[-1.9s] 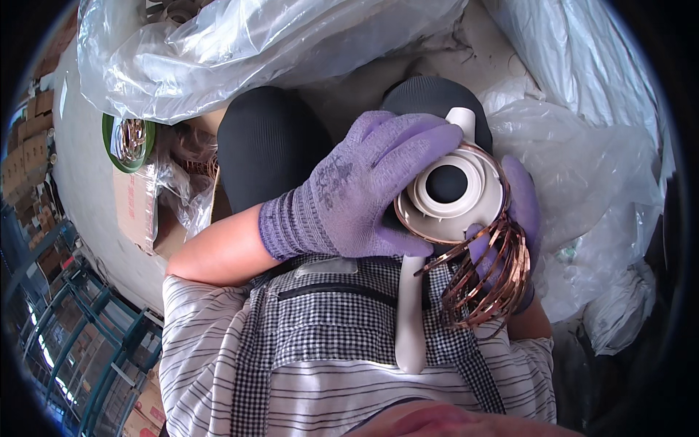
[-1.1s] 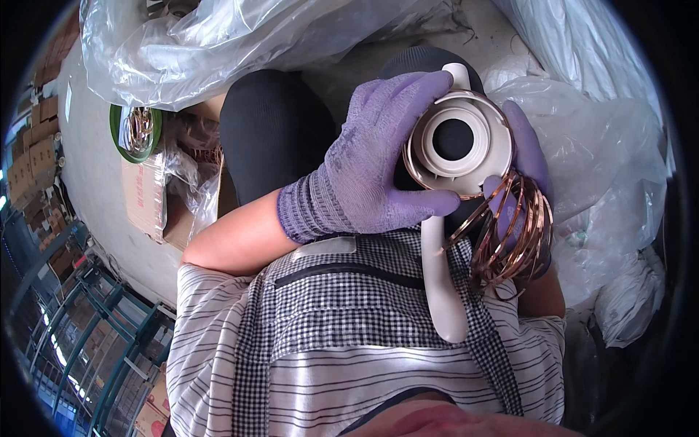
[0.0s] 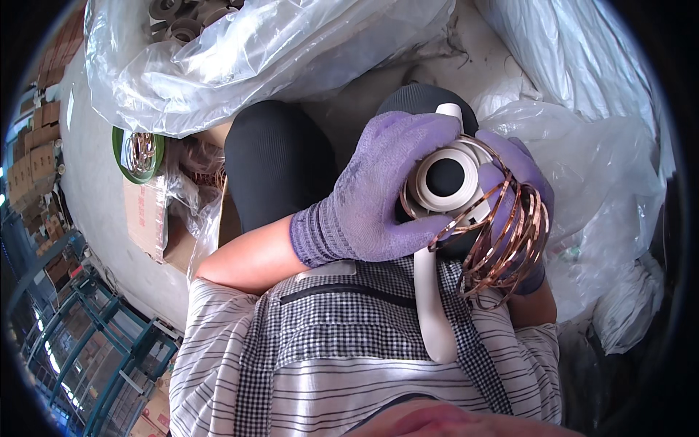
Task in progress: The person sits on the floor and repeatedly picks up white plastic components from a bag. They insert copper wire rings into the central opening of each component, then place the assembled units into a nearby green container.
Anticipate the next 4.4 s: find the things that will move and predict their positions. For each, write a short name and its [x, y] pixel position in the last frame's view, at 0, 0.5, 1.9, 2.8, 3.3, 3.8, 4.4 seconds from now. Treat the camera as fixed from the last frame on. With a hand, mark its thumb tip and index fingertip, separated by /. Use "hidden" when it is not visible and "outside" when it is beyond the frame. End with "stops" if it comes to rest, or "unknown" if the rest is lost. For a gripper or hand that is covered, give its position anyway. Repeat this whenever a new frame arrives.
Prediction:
white plastic component with handle: [448, 186] [444, 183] [445, 187] [458, 178] [429, 177] [443, 253] [600, 278]
bunch of copper rings: [502, 240] [489, 255] [483, 254] [489, 235] [584, 291] [488, 313] [589, 328]
single copper ring: [452, 184] [448, 183] [445, 185] [458, 178] [434, 178] [454, 246] hidden
left hand: [440, 226]/[454, 126] [435, 233]/[435, 122] [422, 239]/[436, 127] [439, 239]/[441, 122] [418, 252]/[401, 104] [424, 279]/[427, 189] [536, 171]/[533, 55]
right hand: [475, 170]/[476, 129] [466, 194]/[483, 132] [454, 216]/[484, 146] [466, 201]/[493, 136] [592, 241]/[582, 251] [470, 265]/[504, 220] [603, 288]/[619, 272]

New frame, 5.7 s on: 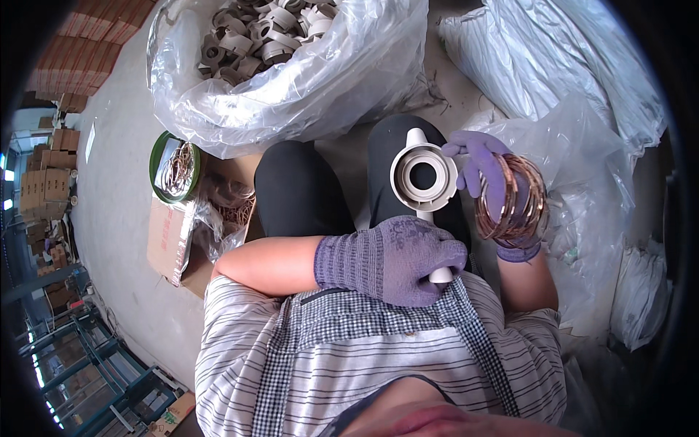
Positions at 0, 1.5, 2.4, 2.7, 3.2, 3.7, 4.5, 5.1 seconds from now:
white plastic component with handle: [423, 178] [431, 176] [432, 177] [434, 179] [431, 175] [437, 176] [440, 184] [437, 186]
bunch of copper rings: [511, 199] [569, 215] [517, 235] [501, 237] [472, 214] [483, 225] [483, 235] [494, 208]
single copper ring: hidden [448, 176] [449, 177] [442, 188] [432, 174] [437, 177] [440, 183] [437, 185]
left hand: [435, 289]/[456, 269] [404, 169]/[421, 176] [406, 173]/[426, 174] [420, 179]/[425, 151] [410, 163]/[414, 141] [411, 162]/[420, 141] [440, 233]/[428, 143] [440, 228]/[427, 145]
right hand: [473, 151]/[455, 136] [594, 186]/[596, 197] [493, 176]/[476, 160] [465, 175]/[460, 153] [461, 161]/[459, 138] [459, 176]/[458, 144] [460, 195]/[459, 156] [471, 166]/[459, 149]

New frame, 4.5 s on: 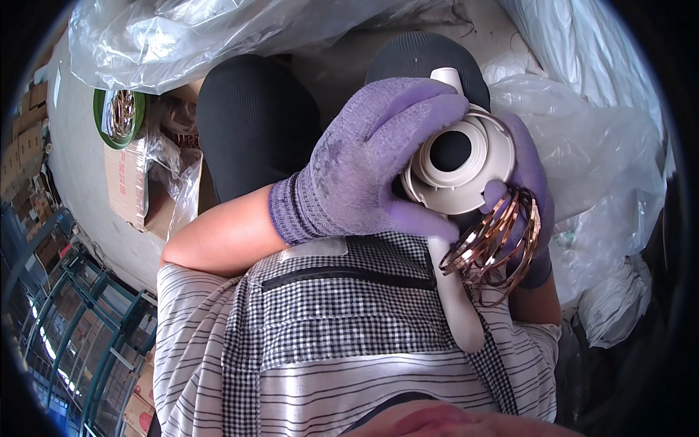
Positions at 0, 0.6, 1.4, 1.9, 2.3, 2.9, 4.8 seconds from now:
white plastic component with handle: [459, 161] [455, 170] [446, 140] [432, 204] [441, 196] [587, 258] hidden
bunch of copper rings: [494, 243] [522, 228] [504, 175] [499, 292] [489, 289] [562, 313] [591, 307]
single copper ring: [459, 160] [456, 169] [446, 140] [438, 195] [450, 176] [596, 247] hidden
left hand: [441, 238]/[463, 106] [443, 230]/[459, 111] [437, 183]/[444, 86] [414, 212]/[434, 130] [403, 214]/[433, 175] [445, 202]/[471, 99] outside
right hand: [481, 177]/[491, 118] [513, 155]/[500, 118] [498, 121]/[480, 93] [462, 249]/[499, 187] [451, 219]/[486, 187] [599, 247]/[597, 222] [603, 248]/[600, 238]

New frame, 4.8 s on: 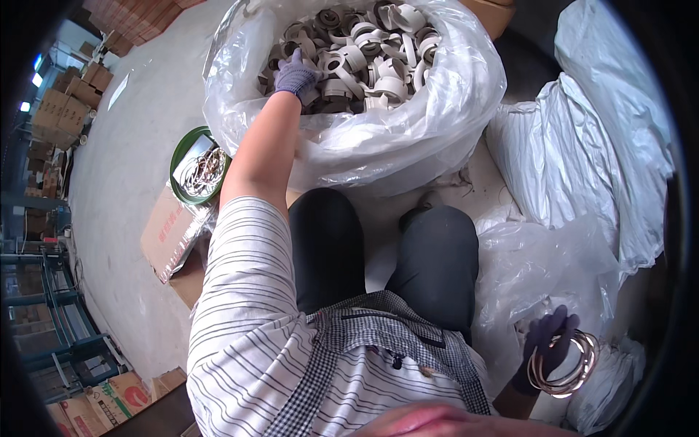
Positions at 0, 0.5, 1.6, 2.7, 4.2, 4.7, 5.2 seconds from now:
white plastic component with handle: hidden [302, 49] [450, 272] [460, 274] [439, 268] [456, 268] [461, 274]
bunch of copper rings: [564, 364] [514, 328] [498, 275] [525, 319] [527, 330] [486, 332] [484, 330]
single copper ring: hidden hidden hidden [473, 265] [491, 260] [460, 279] [462, 272]
left hand: [319, 72]/[293, 48] [300, 51]/[287, 39] [420, 300]/[479, 235] [447, 256]/[455, 266] [437, 297]/[451, 235] [444, 293]/[449, 218] [444, 256]/[453, 228]
right hand: [564, 321]/[560, 315] [499, 291]/[490, 292] [471, 246]/[466, 229] [524, 264]/[507, 245] [507, 283]/[501, 276] [475, 303]/[489, 281] [485, 277]/[495, 260]

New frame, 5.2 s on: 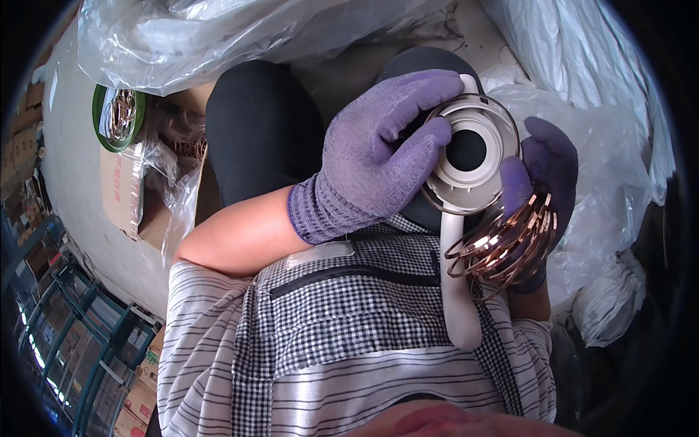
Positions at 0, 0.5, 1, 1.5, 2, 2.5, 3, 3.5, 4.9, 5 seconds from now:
white plastic component with handle: [470, 156] [470, 156] [469, 154] [465, 155] [467, 154] [468, 156] [456, 141] [447, 143] [482, 230] [487, 232]
bunch of copper rings: [505, 245] [505, 237] [492, 230] [490, 233] [495, 233] [502, 231] [497, 204] [489, 200] [480, 279] [484, 281]
single copper ring: [471, 153] [470, 162] [476, 159] [468, 155] [468, 157] [469, 157] [456, 140] [447, 142] [496, 216] [501, 219]
left hand: [439, 128]/[449, 82] [448, 137]/[465, 93] [460, 136]/[473, 87] [436, 124]/[451, 105] [457, 182]/[451, 120] [442, 213]/[468, 105] [441, 190]/[454, 92] [438, 185]/[446, 84] [441, 294]/[475, 257] [443, 287]/[475, 254]
right hand: [505, 162]/[519, 138] [511, 166]/[514, 117] [496, 164]/[515, 122] [488, 177]/[504, 131] [492, 166]/[504, 118] [496, 166]/[499, 121] [508, 150]/[483, 106] [481, 145]/[470, 98] [480, 221]/[528, 174] [489, 231]/[527, 180]

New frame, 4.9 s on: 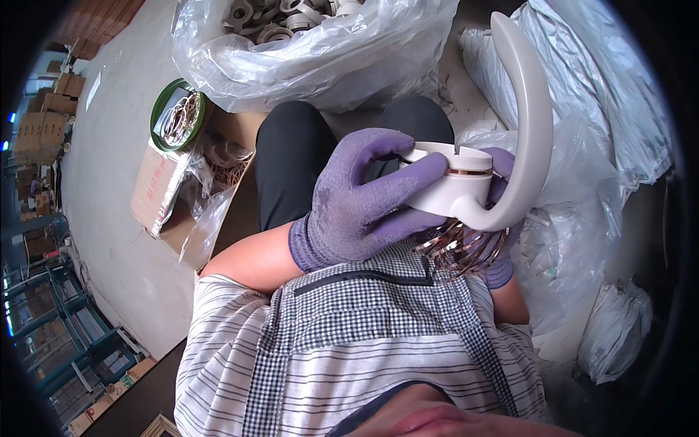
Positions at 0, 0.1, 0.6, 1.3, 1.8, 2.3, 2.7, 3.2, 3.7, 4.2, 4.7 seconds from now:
white plastic component with handle: [450, 184] [452, 181] [433, 186] [420, 162] [581, 251] hidden hidden hidden hidden hidden hidden
white plastic component with handle: hidden hidden hidden hidden hidden hidden hidden hidden hidden outside [423, 152]
bunch of copper rings: [464, 246] [466, 241] [438, 242] [442, 235] [581, 287] [574, 251] [522, 240] [492, 201] [495, 195] [478, 191] [514, 186]
single copper ring: [457, 172] [458, 169] [434, 175] [424, 146] hidden hidden hidden hidden hidden hidden hidden
left hand: [428, 223]/[434, 160] [429, 218]/[435, 160] [408, 207]/[403, 151] [401, 172]/[383, 122] [384, 93]/[385, 58] [307, 21]/[298, 7] outside outside outside outside [426, 132]/[421, 118]
right hand: [454, 195]/[482, 159] [459, 193]/[480, 159] [439, 214]/[465, 168] [431, 189]/[478, 158] [591, 264]/[600, 254] [583, 239]/[586, 239] [506, 218]/[517, 198] [467, 178]/[469, 170] [470, 170]/[470, 167] [452, 150]/[450, 160] [485, 135]/[468, 137]

